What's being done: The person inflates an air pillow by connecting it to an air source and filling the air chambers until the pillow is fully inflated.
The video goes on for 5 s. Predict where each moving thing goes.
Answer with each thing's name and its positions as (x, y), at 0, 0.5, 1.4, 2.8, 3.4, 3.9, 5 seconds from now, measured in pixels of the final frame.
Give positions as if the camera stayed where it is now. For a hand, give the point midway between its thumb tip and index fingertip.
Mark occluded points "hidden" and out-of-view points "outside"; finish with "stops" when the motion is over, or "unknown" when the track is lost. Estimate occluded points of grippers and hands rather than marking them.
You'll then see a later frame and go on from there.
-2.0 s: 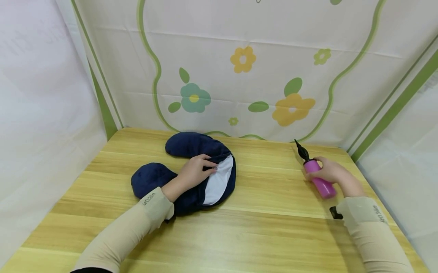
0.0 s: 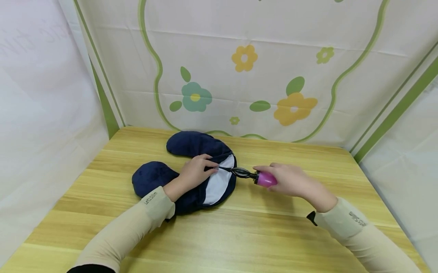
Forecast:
pink hand air pump: (266, 179) (265, 176) (260, 162) (259, 166) (259, 168) (257, 167) (256, 168)
right hand: (262, 181) (261, 177) (265, 161) (261, 166) (261, 169) (260, 168) (257, 169)

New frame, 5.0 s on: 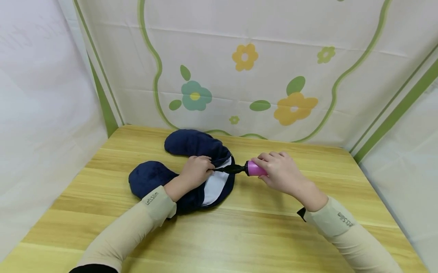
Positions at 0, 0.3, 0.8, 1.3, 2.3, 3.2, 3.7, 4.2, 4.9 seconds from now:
navy U-shaped neck pillow: (201, 172) (200, 173) (199, 172) (199, 172) (194, 167) (190, 166) stops
pink hand air pump: (255, 168) (256, 169) (260, 168) (261, 168) (253, 167) (277, 169) (244, 167) (248, 159) (246, 154)
left hand: (215, 172) (214, 172) (213, 170) (215, 170) (233, 168) (229, 169) (229, 169) (228, 166) (226, 163)
right hand: (257, 169) (257, 170) (266, 170) (268, 170) (259, 170) (281, 171) (250, 169) (264, 157) (263, 146)

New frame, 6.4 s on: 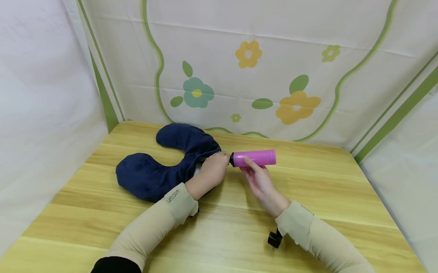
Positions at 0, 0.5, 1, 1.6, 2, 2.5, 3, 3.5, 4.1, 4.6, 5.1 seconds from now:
pink hand air pump: (248, 159) (276, 161) (246, 157) (270, 154) (245, 157) (270, 155) (248, 156) (260, 155) (242, 156) (267, 151) (244, 150)
right hand: (248, 157) (276, 155) (246, 155) (269, 150) (245, 154) (269, 150) (247, 152) (260, 150) (242, 153) (268, 144) (240, 147)

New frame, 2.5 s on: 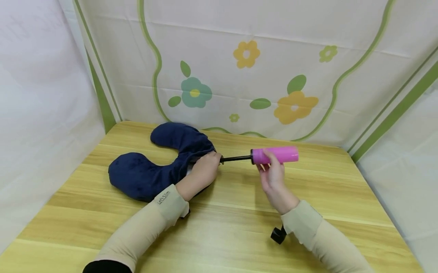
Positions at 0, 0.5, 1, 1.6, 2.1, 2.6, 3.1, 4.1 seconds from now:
pink hand air pump: (268, 155) (246, 156) (258, 155) (241, 156) (265, 151) (242, 151) (256, 150) (248, 154)
right hand: (267, 150) (245, 152) (258, 150) (240, 153) (266, 145) (239, 147) (256, 145) (248, 150)

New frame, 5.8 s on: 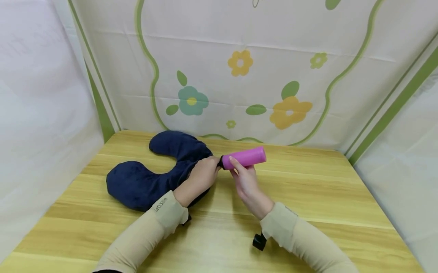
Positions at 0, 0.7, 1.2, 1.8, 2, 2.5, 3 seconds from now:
pink hand air pump: (238, 159) (265, 156) (238, 161) (262, 156) (242, 161) (251, 159) (271, 155)
right hand: (236, 155) (264, 151) (236, 159) (259, 154) (242, 158) (250, 156) (268, 151)

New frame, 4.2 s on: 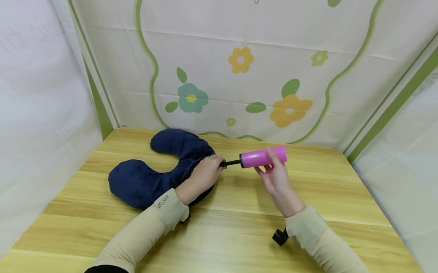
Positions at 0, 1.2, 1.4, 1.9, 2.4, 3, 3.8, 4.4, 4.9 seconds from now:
pink hand air pump: (257, 158) (261, 160) (247, 162) (244, 160) (247, 159) (251, 159) (241, 162) (265, 158) (240, 162)
right hand: (271, 149) (262, 159) (249, 161) (245, 159) (248, 159) (252, 158) (242, 161) (265, 157) (241, 161)

